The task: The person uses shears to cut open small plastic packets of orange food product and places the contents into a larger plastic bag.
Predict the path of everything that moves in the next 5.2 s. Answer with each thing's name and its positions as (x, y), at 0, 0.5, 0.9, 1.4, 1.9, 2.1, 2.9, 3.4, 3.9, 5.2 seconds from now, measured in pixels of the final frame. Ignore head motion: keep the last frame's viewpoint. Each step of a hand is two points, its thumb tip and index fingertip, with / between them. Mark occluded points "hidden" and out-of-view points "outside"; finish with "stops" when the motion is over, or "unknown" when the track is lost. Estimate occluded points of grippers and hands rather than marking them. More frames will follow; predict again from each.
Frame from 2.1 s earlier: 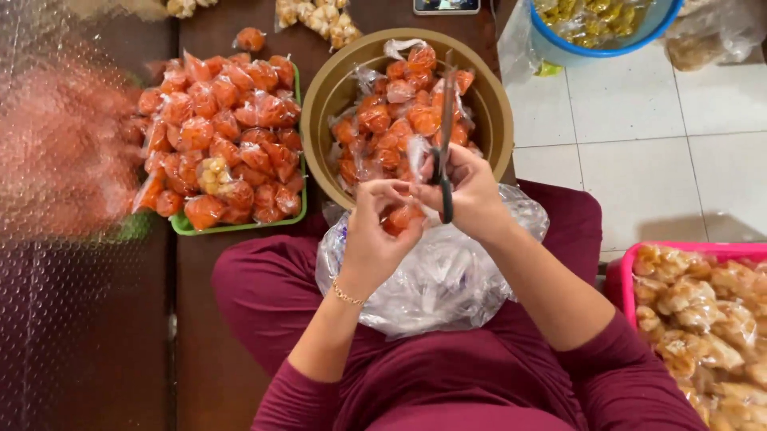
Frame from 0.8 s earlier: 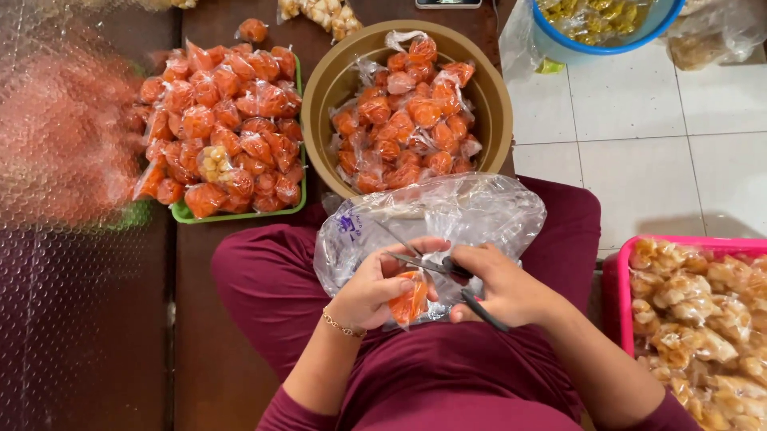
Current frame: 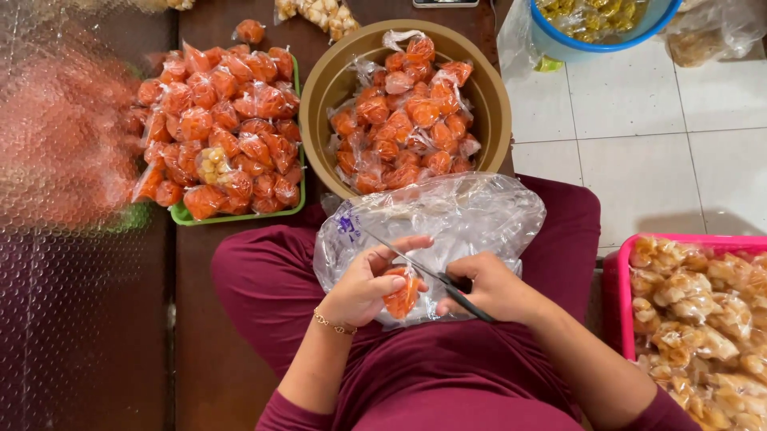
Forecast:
black-handled scissors: (436, 277) (444, 264) (430, 222) (374, 74) (420, 68) (462, 75) (474, 205) (456, 283) (440, 269) (429, 127)
small orange food packet: (401, 292) (403, 298) (417, 313) (396, 302) (241, 186) (173, 151) hidden hidden hidden hidden
small orange food packet: hidden hidden hidden hidden hidden (423, 134) (394, 271) (392, 284) (407, 297) (231, 192)
left hand: (403, 286)/(421, 244) (413, 297)/(428, 254) (432, 306)/(432, 260) (403, 292)/(418, 257) (217, 170)/(221, 177) (178, 136)/(150, 139) (393, 260)/(405, 232) (390, 275)/(404, 227) (415, 288)/(429, 238) (199, 170)/(218, 169)
right hand: (437, 310)/(462, 298) (437, 300)/(449, 286) (425, 257)/(441, 230) (396, 94)/(393, 75) (417, 91)/(422, 84) (427, 118)/(446, 115) (461, 235)/(457, 221) (463, 318)/(459, 301) (439, 302)/(462, 287) (444, 155)/(449, 144)

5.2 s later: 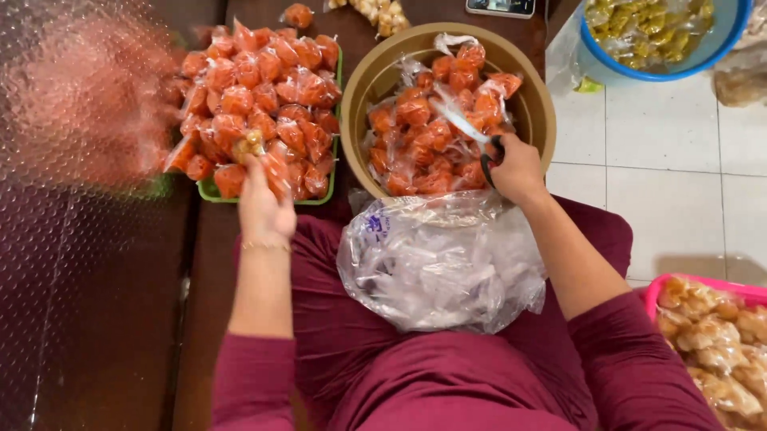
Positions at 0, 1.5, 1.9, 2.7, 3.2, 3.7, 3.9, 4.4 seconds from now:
black-handled scissors: (477, 134) (500, 91) (496, 162) (487, 290) (486, 279) (492, 107) (493, 101) (549, 121)
small orange food packet: hidden (475, 163) (454, 258) (437, 320) (436, 317) (430, 319) (424, 314) (278, 146)
left hand: (248, 148)/(265, 149) (420, 206)/(424, 190) (478, 264)/(477, 243) (448, 313)/(475, 257) (452, 310)/(468, 262) (440, 300)/(455, 269) (430, 303)/(462, 281) (289, 147)/(273, 130)
right hand: (489, 165)/(495, 154) (496, 124)/(519, 128) (475, 195)/(498, 186) (502, 335)/(482, 306) (487, 312)/(515, 304) (493, 134)/(511, 116) (498, 125)/(518, 115) (508, 146)/(521, 142)

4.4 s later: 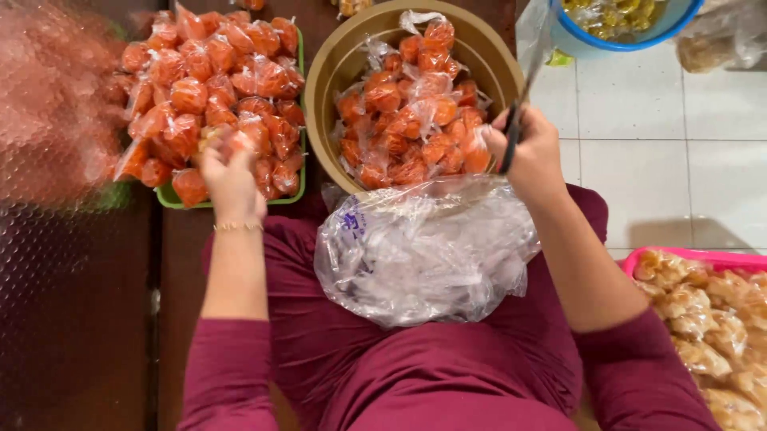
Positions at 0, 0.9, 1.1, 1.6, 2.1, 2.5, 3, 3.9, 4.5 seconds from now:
black-handled scissors: (521, 102) (480, 200) (498, 192) (489, 284) (460, 282) (449, 278) (443, 283) (463, 224) (393, 107)
small orange food packet: (477, 153) (441, 270) (441, 308) (406, 317) (422, 314) (427, 313) (430, 318) (415, 334) (386, 300)
left hand: (249, 145)/(229, 128) (448, 269)/(424, 237) (443, 285)/(451, 275) (393, 273)/(401, 225) (417, 282)/(425, 239) (427, 289)/(439, 252) (433, 295)/(442, 261) (424, 315)/(443, 272) (386, 272)/(388, 246)
right hand: (481, 131)/(494, 126) (444, 237)/(451, 222) (465, 231)/(472, 220) (493, 323)/(489, 300) (465, 322)/(482, 301) (452, 322)/(474, 297) (448, 328)/(464, 300) (446, 261)/(460, 245) (410, 131)/(418, 118)

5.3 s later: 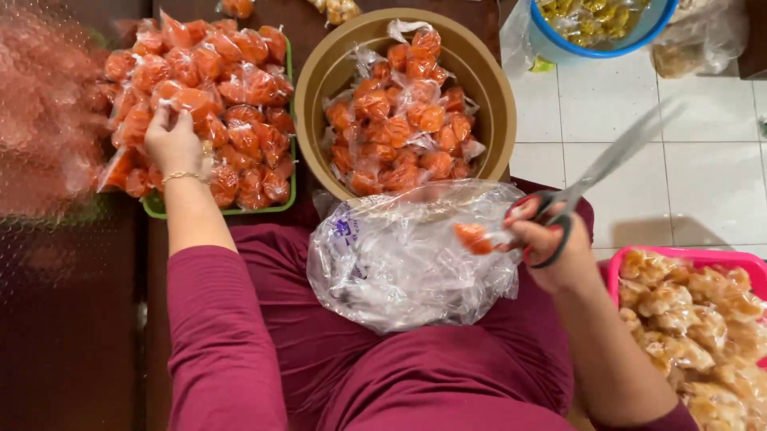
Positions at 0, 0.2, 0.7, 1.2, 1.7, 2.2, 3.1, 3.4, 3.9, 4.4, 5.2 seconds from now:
black-handled scissors: (573, 194) (513, 203) (487, 188) (454, 286) (431, 280) (425, 281) (438, 293) (421, 282) (427, 293) (431, 250) (399, 257)
small orange food packet: (186, 105) (207, 104) stops
small orange food packet: (475, 238) (451, 250) (432, 298) (385, 299) (399, 304) (402, 311) (398, 307) (399, 310) (385, 309) (393, 331) (128, 173)
left hand: (188, 109)/(182, 103) (201, 129)/(160, 112) (440, 289)/(444, 280) (387, 277)/(390, 224) (402, 293)/(403, 248) (407, 300)/(413, 259) (410, 299)/(421, 247) (410, 302)/(423, 249) (399, 302)/(411, 242) (408, 328)/(423, 279) (125, 168)/(109, 176)
right hand: (508, 225)/(516, 218) (459, 243)/(467, 230) (449, 217)/(460, 206) (461, 325)/(463, 304) (433, 314)/(459, 302) (427, 311)/(454, 299) (433, 326)/(440, 305) (432, 332)/(427, 289) (440, 347)/(420, 298) (417, 287)/(433, 278) (394, 293)/(404, 264)

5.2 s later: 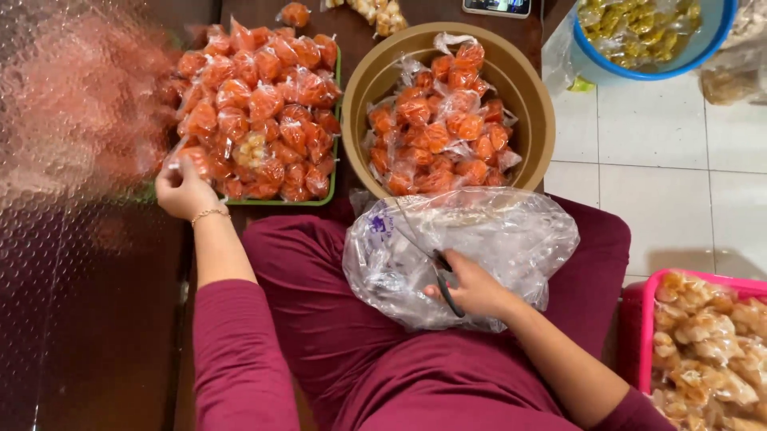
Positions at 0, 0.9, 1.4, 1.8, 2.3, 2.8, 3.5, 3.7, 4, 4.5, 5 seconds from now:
black-handled scissors: (433, 259) (430, 256) (432, 257) (433, 259) (469, 210) (445, 114) (516, 226) (478, 262) (501, 290) (474, 282) (478, 296)
small orange food packet: (192, 162) (223, 233) (249, 133) (243, 100) (257, 111) stops
small orange food packet: hidden hidden hidden hidden hidden hidden (470, 252) (442, 266) (436, 286) (448, 305) (456, 321)
left hand: (189, 157)/(175, 163) (234, 249)/(227, 238) (291, 179)/(267, 136) (270, 138)/(259, 100) (365, 171)/(367, 165) (443, 236)/(444, 230) (465, 248)/(473, 223) (441, 257)/(439, 213) (444, 281)/(434, 210) (453, 295)/(467, 231) (462, 322)/(490, 265)
right hand: (426, 292)/(437, 267) (425, 290)/(436, 266) (427, 290)/(437, 267) (429, 290)/(437, 263) (460, 238)/(475, 230) (458, 141)/(468, 118) (472, 245)/(478, 244) (468, 300)/(461, 277) (501, 323)/(499, 310) (477, 313)/(511, 299) (483, 348)/(462, 288)

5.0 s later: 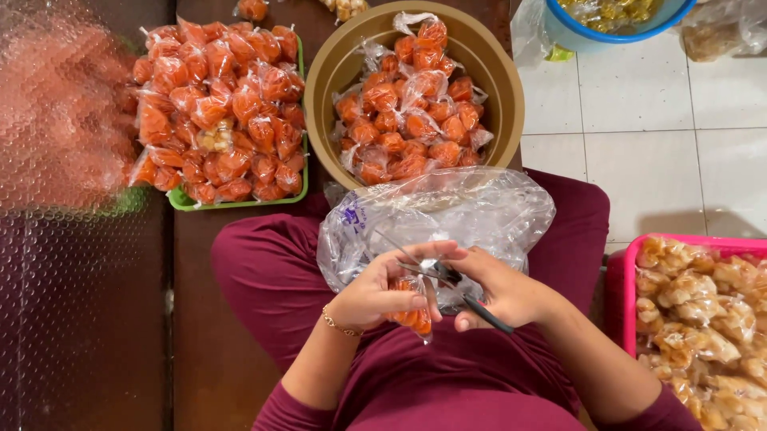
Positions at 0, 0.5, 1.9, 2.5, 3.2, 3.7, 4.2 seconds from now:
black-handled scissors: (443, 280) (440, 282) (392, 100) (572, 169) (451, 220) (480, 200) (468, 267)
small orange food packet: (411, 309) (403, 310) (385, 302) (228, 146) stops
small orange food packet: hidden hidden hidden (472, 201) (413, 237) (426, 288) (387, 275)
left hand: (424, 308)/(453, 248) (419, 305)/(449, 246) (404, 290)/(418, 282) (257, 145)/(212, 132) (441, 265)/(409, 216) (436, 274)/(445, 256) (386, 253)/(380, 211)
right hand: (450, 332)/(429, 273) (446, 334)/(422, 275) (407, 122)/(409, 108) (495, 194)/(511, 190) (426, 241)/(436, 229) (463, 226)/(473, 218) (461, 297)/(478, 285)

